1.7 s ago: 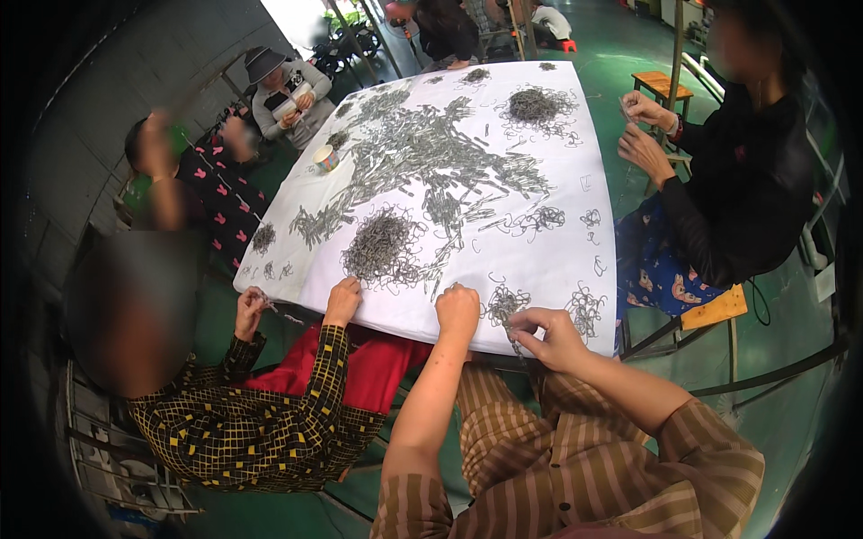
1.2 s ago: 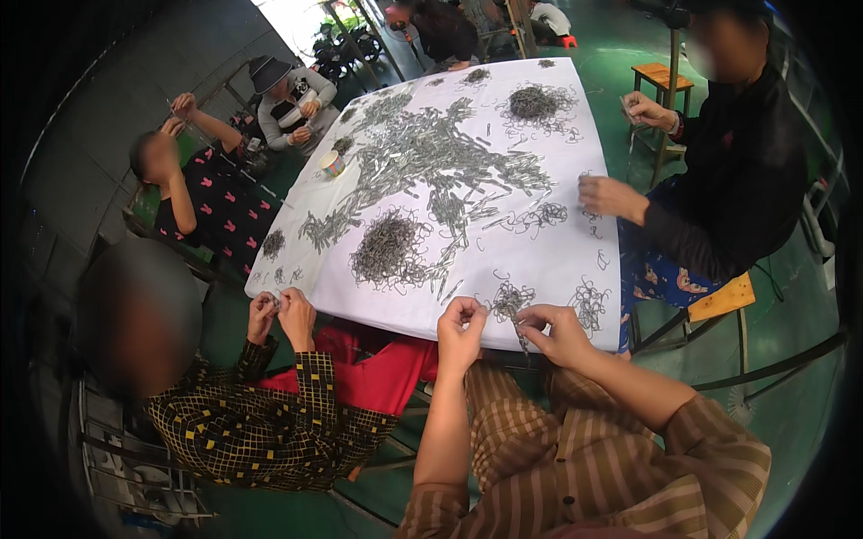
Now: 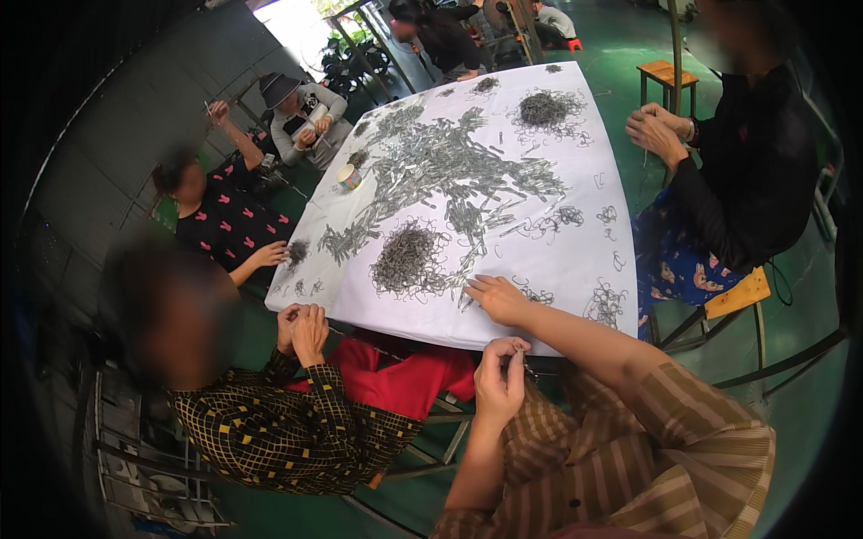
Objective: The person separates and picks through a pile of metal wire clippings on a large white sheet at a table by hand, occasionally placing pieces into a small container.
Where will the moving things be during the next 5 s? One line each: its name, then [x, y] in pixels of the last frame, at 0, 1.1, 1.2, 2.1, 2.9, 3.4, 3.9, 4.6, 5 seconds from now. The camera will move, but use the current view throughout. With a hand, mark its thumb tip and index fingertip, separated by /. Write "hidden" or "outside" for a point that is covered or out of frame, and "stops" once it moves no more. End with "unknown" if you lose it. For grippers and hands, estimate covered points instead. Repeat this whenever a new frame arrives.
long chain of metal clips and hooks: [523, 367] [544, 344] [549, 343] [555, 335] [548, 341] [527, 342] [359, 347] [212, 479] outside
flat slotted metal clip: [468, 291] [532, 294] [539, 294] [554, 311] hidden hidden hidden hidden hidden
left hand: [514, 354]/[514, 349] [533, 338]/[530, 337] [537, 339]/[534, 339] [509, 287]/[510, 288] [526, 323]/[523, 321] [497, 315]/[492, 309] [196, 308]/[201, 300] unknown
right hand: [479, 300]/[472, 293] [536, 317]/[536, 313] [542, 317]/[543, 313] [556, 325]/[561, 321] [543, 337]/[547, 335] [541, 339]/[543, 327] [542, 352]/[521, 321] [552, 332]/[526, 306] [554, 326]/[528, 300]

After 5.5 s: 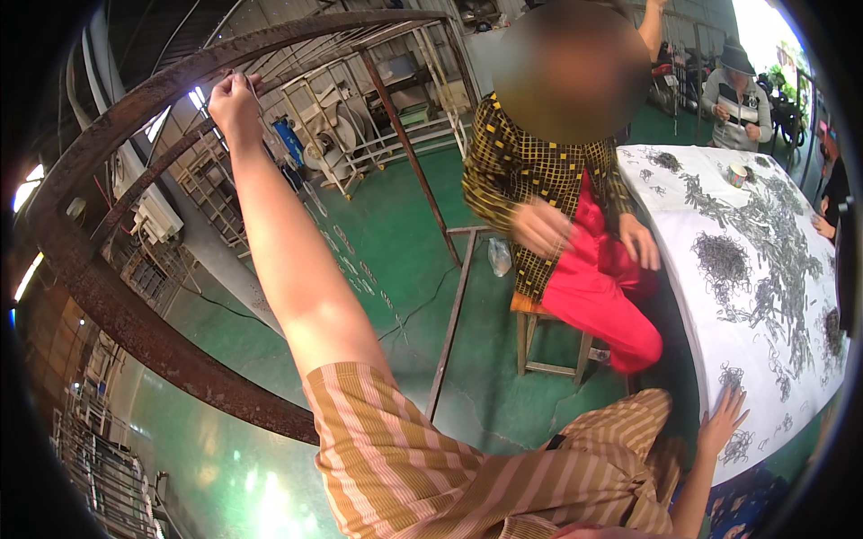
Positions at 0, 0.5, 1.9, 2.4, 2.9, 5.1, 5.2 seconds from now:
short chain of metal clips and hooks: hidden hidden hidden hidden [431, 344] [660, 407] [660, 411]
left hand: [237, 75]/[240, 75] [244, 61]/[244, 65] [434, 328]/[421, 323] [448, 336]/[446, 333] [438, 342]/[432, 341] [663, 402]/[664, 399] [665, 403]/[666, 401]
right hand: [711, 418]/[733, 386] [712, 418]/[733, 387] [715, 419]/[734, 389] [712, 419]/[733, 388] [710, 416]/[732, 389] [744, 361]/[757, 338] [744, 364]/[758, 342]

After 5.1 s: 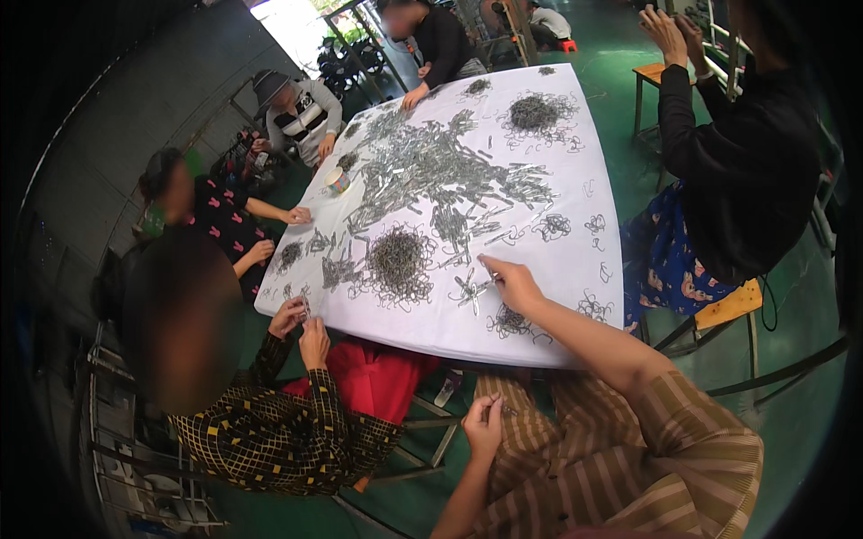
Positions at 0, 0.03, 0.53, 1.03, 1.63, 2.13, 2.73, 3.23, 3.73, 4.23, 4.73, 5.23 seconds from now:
short chain of metal clips and hooks: [502, 404] [506, 406] [533, 372] [540, 335] [548, 323] [539, 354] [528, 370] [531, 378] [536, 386] [531, 379] [542, 382] [546, 372]
flat slotted metal clip: [488, 267] [489, 269] [523, 325] [543, 304] [550, 298] [536, 340] hidden hidden hidden hidden hidden hidden
left hand: [498, 400]/[496, 399] [500, 399]/[498, 397] [529, 366]/[528, 363] [532, 358]/[531, 343] [464, 304]/[466, 301] [465, 305]/[464, 304] [516, 364]/[513, 360] [525, 379]/[522, 378] [529, 383]/[526, 380] [529, 377]/[525, 374] [539, 386]/[536, 382] [494, 327]/[494, 327]
right hand: [500, 285]/[483, 262] [502, 288]/[487, 262] [530, 343]/[522, 307] [548, 325]/[545, 289] [559, 318]/[555, 275] [551, 357]/[540, 316] [541, 379]/[530, 342] [514, 308]/[498, 290] [501, 294]/[500, 291] [522, 349]/[530, 344] [537, 360]/[543, 353] [543, 366]/[549, 357]

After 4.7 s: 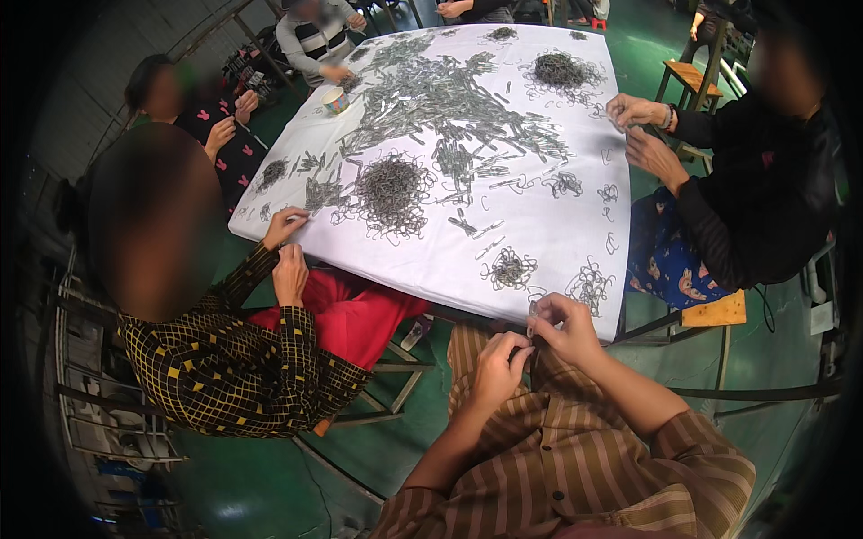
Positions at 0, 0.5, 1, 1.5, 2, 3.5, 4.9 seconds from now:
short chain of metal clips and hooks: [531, 344] [536, 334] [532, 332] [524, 333] [517, 331] [516, 321] [511, 329]
left hand: [526, 347]/[524, 343] [484, 277]/[484, 276] [500, 289]/[499, 288] [517, 315]/[517, 310] [509, 330]/[510, 325] [512, 324]/[510, 322] [466, 214]/[464, 194]
right hand: [530, 320]/[537, 313] [535, 327]/[542, 319] [530, 325]/[537, 319] [525, 330]/[530, 324] [490, 256]/[488, 251] [522, 304]/[519, 276] [516, 333]/[513, 325]

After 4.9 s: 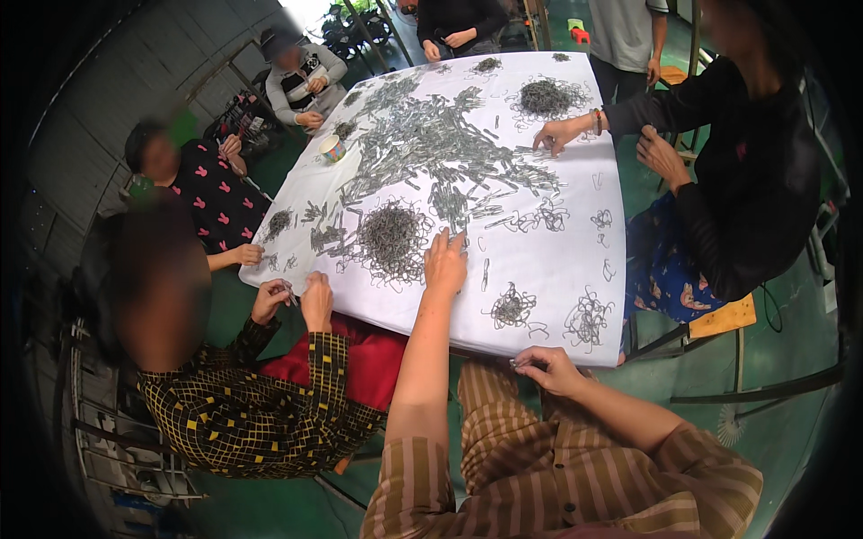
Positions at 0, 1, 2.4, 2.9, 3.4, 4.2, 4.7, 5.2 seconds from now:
short chain of metal clips and hooks: [516, 365] [517, 365] [511, 372] [512, 374] [509, 373] [516, 361] [521, 348] [523, 354]
flat slotted metal clip: [485, 275] [485, 275] [485, 275] [483, 276] [491, 291] [511, 331] hidden hidden
left hand: [466, 256]/[462, 237] [477, 257]/[477, 256] [501, 356]/[499, 356] [504, 366]/[502, 364] [500, 354]/[497, 353] [498, 341]/[497, 335] [458, 283]/[458, 282] [460, 287]/[457, 285]
right hand: [522, 369]/[518, 362] [520, 370]/[514, 362] [528, 335]/[526, 328] [495, 284]/[496, 282] [492, 292]/[488, 283] [514, 331]/[511, 318] [522, 339]/[521, 325] [520, 345]/[517, 333]

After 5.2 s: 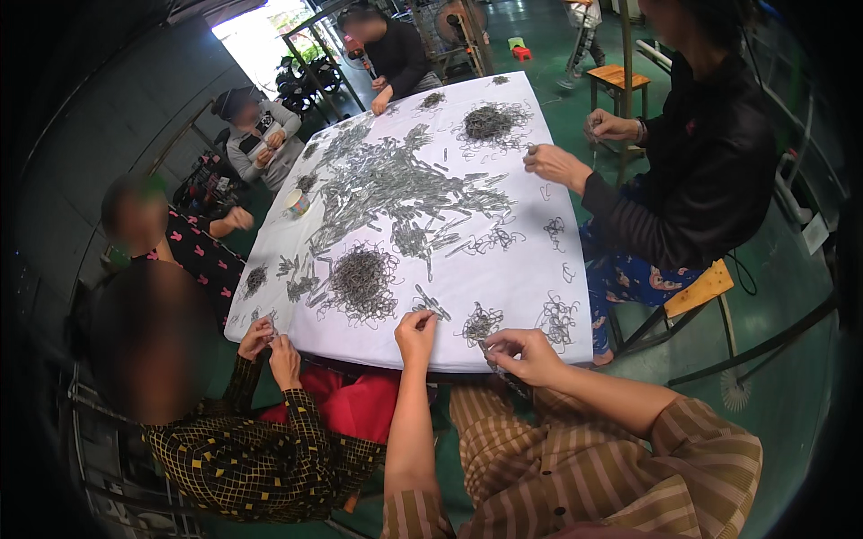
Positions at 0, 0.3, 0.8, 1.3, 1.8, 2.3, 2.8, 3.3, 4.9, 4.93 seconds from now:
short chain of metal clips and hooks: [496, 364] [496, 362] [497, 363] [476, 362] [473, 363] [473, 366] [479, 370] [497, 388] [480, 366] [482, 365]
left hand: [431, 314]/[428, 313] [430, 316]/[427, 316] [462, 337]/[461, 334] [463, 352]/[462, 351] [461, 355]/[459, 357] [463, 358]/[460, 358] [475, 367]/[471, 365] [487, 379]/[485, 377] [479, 364]/[474, 364] [480, 365]/[476, 363]
right hand: [492, 356]/[487, 346] [494, 354]/[489, 343] [494, 353]/[491, 343] [488, 367]/[481, 356] [487, 369]/[482, 358] [478, 372]/[479, 362] [484, 374]/[484, 367] [474, 316]/[473, 310] [471, 340]/[470, 332] [471, 340]/[470, 332]

